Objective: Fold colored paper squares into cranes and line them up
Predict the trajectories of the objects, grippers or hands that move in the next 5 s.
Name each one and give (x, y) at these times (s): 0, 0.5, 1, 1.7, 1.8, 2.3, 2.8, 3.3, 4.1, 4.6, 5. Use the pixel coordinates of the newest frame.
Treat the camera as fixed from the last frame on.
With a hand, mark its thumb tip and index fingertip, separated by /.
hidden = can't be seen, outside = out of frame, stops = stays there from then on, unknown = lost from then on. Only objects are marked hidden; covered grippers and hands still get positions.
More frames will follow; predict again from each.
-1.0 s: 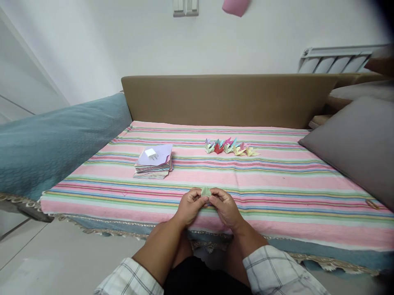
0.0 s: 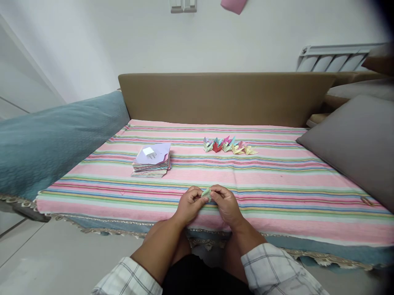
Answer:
left hand: (208, 197)/(204, 200) (209, 200)/(208, 201) (208, 197)/(205, 199) (208, 197)/(206, 199) (208, 197)/(206, 200) (209, 199)/(207, 201) (211, 200)/(208, 202) (207, 196)/(205, 198) (210, 200)/(203, 205) (205, 193)/(203, 191) (203, 192)/(202, 195)
right hand: (211, 194)/(209, 191) (213, 191)/(211, 194) (211, 195)/(209, 191) (210, 195)/(210, 196) (211, 194)/(210, 196) (211, 194)/(211, 194) (212, 192)/(211, 194) (209, 195)/(210, 186) (207, 194)/(206, 199) (205, 196)/(205, 201) (204, 199)/(203, 197)

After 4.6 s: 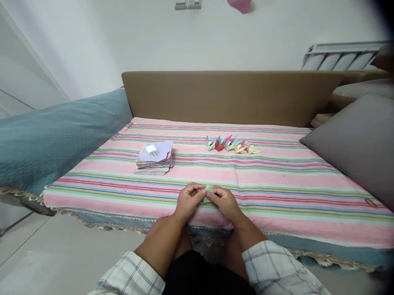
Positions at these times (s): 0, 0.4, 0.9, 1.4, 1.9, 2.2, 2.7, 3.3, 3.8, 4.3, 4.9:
light green origami paper: (209, 190) (205, 195) (202, 193) (204, 191) (204, 188) (204, 189) (207, 194) (208, 196) stops
left hand: (207, 191)/(205, 189) (205, 190)/(204, 193) (203, 188)/(201, 195) (202, 187)/(202, 184) (204, 188)/(203, 192) (205, 191)/(203, 191) (208, 195)/(207, 195) (210, 197)/(210, 199) (211, 198)/(210, 199) (211, 197)/(210, 199) (212, 200)/(210, 203)
right hand: (207, 193)/(207, 199) (206, 196)/(204, 195) (200, 200)/(205, 203) (201, 198)/(206, 202) (208, 192)/(207, 192) (211, 191)/(208, 191) (211, 192)/(210, 186) (213, 194)/(210, 181) (211, 195)/(210, 185) (212, 195)/(213, 187) (212, 198)/(216, 197)

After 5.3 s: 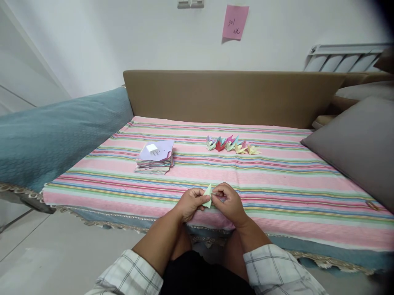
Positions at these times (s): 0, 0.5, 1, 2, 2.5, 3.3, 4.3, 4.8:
light green origami paper: (208, 196) (208, 195) (206, 195) (205, 195) (205, 194) (204, 194) (201, 191) (203, 189)
left hand: (211, 197)/(207, 199) (211, 196)/(208, 198) (210, 195)/(208, 195) (209, 193)/(206, 195) (209, 194)/(206, 194) stops
right hand: (213, 195)/(213, 193) (213, 194)/(214, 195) (213, 196)/(212, 194) (212, 194)/(209, 193) (212, 194)/(210, 193) (210, 193)/(211, 188) (203, 195)/(205, 198) (209, 192)/(209, 192)

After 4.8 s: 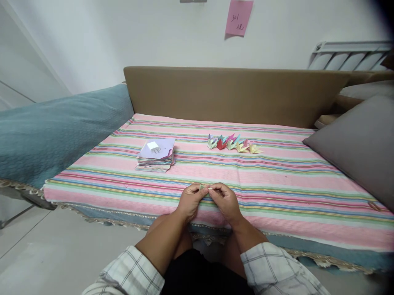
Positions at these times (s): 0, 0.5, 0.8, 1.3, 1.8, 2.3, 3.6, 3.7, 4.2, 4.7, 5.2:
light green origami paper: (204, 188) (205, 188) (205, 188) (204, 187) (201, 189) (204, 193) (210, 183) (210, 182) (207, 185) stops

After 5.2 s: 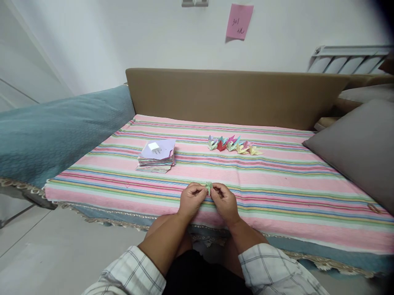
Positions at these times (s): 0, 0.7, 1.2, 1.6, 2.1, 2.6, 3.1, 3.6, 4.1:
left hand: (208, 190)/(207, 191) (209, 190)/(206, 192) (205, 187)/(205, 194) (206, 186)/(204, 192) (208, 187)/(206, 194) (208, 187)/(208, 196) (205, 184)/(206, 194) (201, 182)/(206, 192) (200, 180)/(204, 194)
right hand: (211, 190)/(210, 187) (212, 187)/(211, 189) (212, 187)/(210, 186) (210, 189)/(208, 188) (211, 187)/(210, 192) (210, 186)/(209, 193) (210, 186)/(210, 195) (213, 183)/(213, 195) (213, 182)/(212, 193)

